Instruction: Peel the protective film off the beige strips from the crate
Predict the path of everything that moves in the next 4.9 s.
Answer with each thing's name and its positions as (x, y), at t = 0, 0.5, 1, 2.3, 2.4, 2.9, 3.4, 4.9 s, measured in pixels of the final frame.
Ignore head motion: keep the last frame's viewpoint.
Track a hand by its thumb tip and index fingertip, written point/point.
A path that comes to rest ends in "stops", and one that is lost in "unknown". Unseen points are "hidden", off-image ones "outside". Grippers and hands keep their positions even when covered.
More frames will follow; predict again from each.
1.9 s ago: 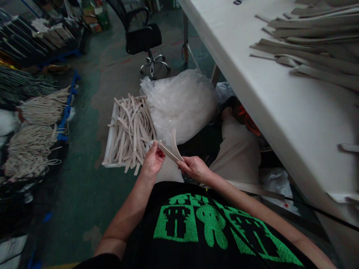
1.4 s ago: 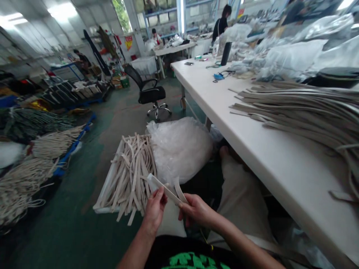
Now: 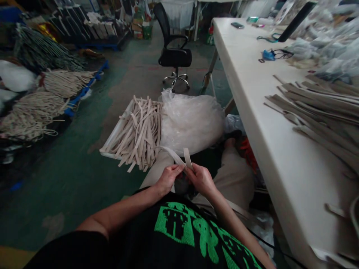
beige strip: (183, 165) (186, 175) (192, 192) (191, 186) (196, 187) (183, 177) (181, 163) (177, 166)
beige strip: (190, 164) (190, 171) (200, 189) (187, 155) (191, 155) (187, 169) (189, 155) (191, 166)
clear film sleeve: (173, 155) (172, 154) (166, 160) (178, 152) (180, 151) (169, 143) (170, 147) (173, 161)
left hand: (181, 163)/(180, 170) (177, 160)/(177, 164) (176, 170)/(175, 174) (191, 194)/(193, 193) (179, 168)/(183, 171) (171, 147)/(169, 150) (176, 155)/(175, 158) (155, 132)/(158, 137)
right hand: (185, 170)/(188, 178) (185, 175)/(188, 183) (193, 194)/(199, 202) (182, 155)/(177, 157) (183, 159)/(181, 163) (180, 174)/(180, 182) (179, 161)/(181, 171) (187, 172)/(179, 171)

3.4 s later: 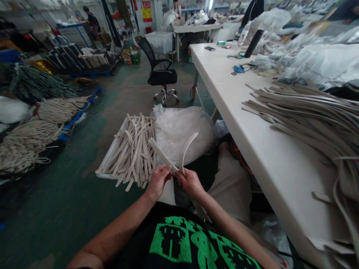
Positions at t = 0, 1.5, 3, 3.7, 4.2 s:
beige strip: (177, 171) (173, 175) (155, 171) (152, 165) (138, 139)
beige strip: (183, 163) (187, 173) (197, 177) (175, 176) (166, 176)
clear film sleeve: (165, 157) (169, 170) (155, 171) (152, 165) (138, 139)
left hand: (170, 164)/(171, 167) (149, 145)/(152, 149) (127, 147)/(131, 148) (127, 135)/(124, 141) (146, 136)/(143, 138)
right hand: (175, 170)/(178, 179) (183, 179)/(177, 180) (196, 181)/(188, 186) (167, 182)/(167, 187) (161, 180)/(157, 183)

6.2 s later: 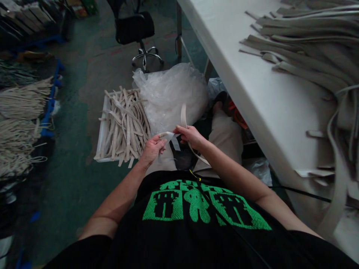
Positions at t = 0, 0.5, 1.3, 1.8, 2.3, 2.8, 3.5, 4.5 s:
beige strip: (191, 148) (196, 149) (212, 146) (207, 139) (169, 131) (167, 148) (186, 142) (178, 142)
clear film sleeve: (171, 137) (177, 133) (177, 136) (172, 140) (154, 148) (151, 141) (155, 139) (163, 139)
left hand: (167, 140)/(167, 135) (175, 141)/(174, 132) (155, 168)/(151, 167) (153, 171)/(149, 173) (137, 146)/(138, 150) (152, 139)/(152, 143) (150, 134)/(150, 143) (168, 140)/(171, 142)
right hand: (172, 128)/(172, 134) (179, 121)/(180, 126) (193, 105)/(193, 108) (187, 106)/(189, 111) (169, 136)/(166, 137) (163, 155)/(162, 155) (182, 148)/(181, 154) (170, 143)/(170, 146)

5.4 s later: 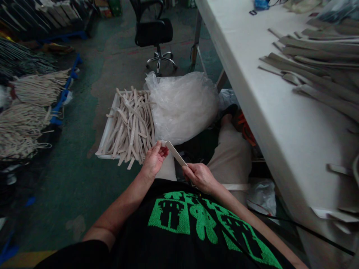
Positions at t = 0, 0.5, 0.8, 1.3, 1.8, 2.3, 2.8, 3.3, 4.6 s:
beige strip: (184, 164) (185, 167) (186, 163) (190, 161) (196, 162) (190, 155) (198, 153) (200, 158) (178, 188)
clear film sleeve: (164, 143) (165, 148) (166, 145) (160, 140) (168, 144) (182, 150) (184, 149) (183, 148) (178, 188)
left hand: (160, 141)/(161, 146) (170, 150)/(169, 152) (175, 152)/(176, 155) (173, 150)/(173, 150) (180, 150)/(179, 148) (189, 156)/(187, 155) (184, 147)/(178, 148) (185, 150)/(180, 152) (162, 131)/(165, 134)
right hand: (182, 167)/(186, 178) (181, 167)/(185, 181) (186, 166)/(183, 168) (191, 163)/(184, 150) (197, 161)/(188, 148) (199, 160)/(192, 148) (203, 156)/(197, 142) (202, 171)/(200, 147) (199, 134)/(188, 142)

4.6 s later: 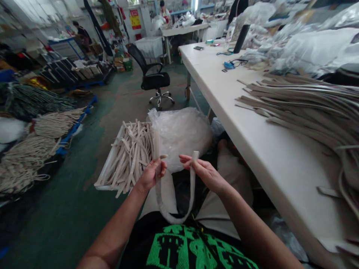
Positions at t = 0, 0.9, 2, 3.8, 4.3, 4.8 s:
beige strip: (177, 220) (177, 171) (135, 152) hidden hidden hidden
clear film sleeve: (177, 220) (175, 178) (135, 152) hidden hidden hidden
left hand: (161, 159)/(164, 162) (181, 167)/(185, 176) (145, 148)/(136, 144) (159, 163)/(159, 165) (161, 164)/(162, 164) (165, 160)/(164, 162)
right hand: (192, 162)/(184, 169) (181, 144)/(177, 149) (193, 176)/(190, 177) (189, 126)/(192, 119) (180, 136)/(182, 136) (188, 136)/(188, 132)

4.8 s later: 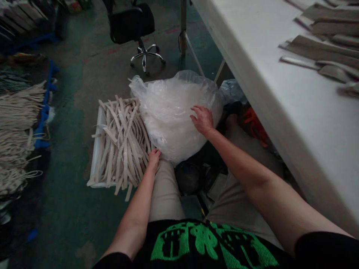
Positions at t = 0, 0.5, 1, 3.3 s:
large clear plastic bag of film: (178, 115) (181, 119) (181, 133) (177, 123)
left hand: (162, 148)/(162, 150) (161, 159)/(159, 160) (142, 166)/(140, 167) unknown
right hand: (190, 117)/(190, 110) (181, 157)/(176, 144) (167, 159)/(168, 167) (201, 131)/(201, 129)

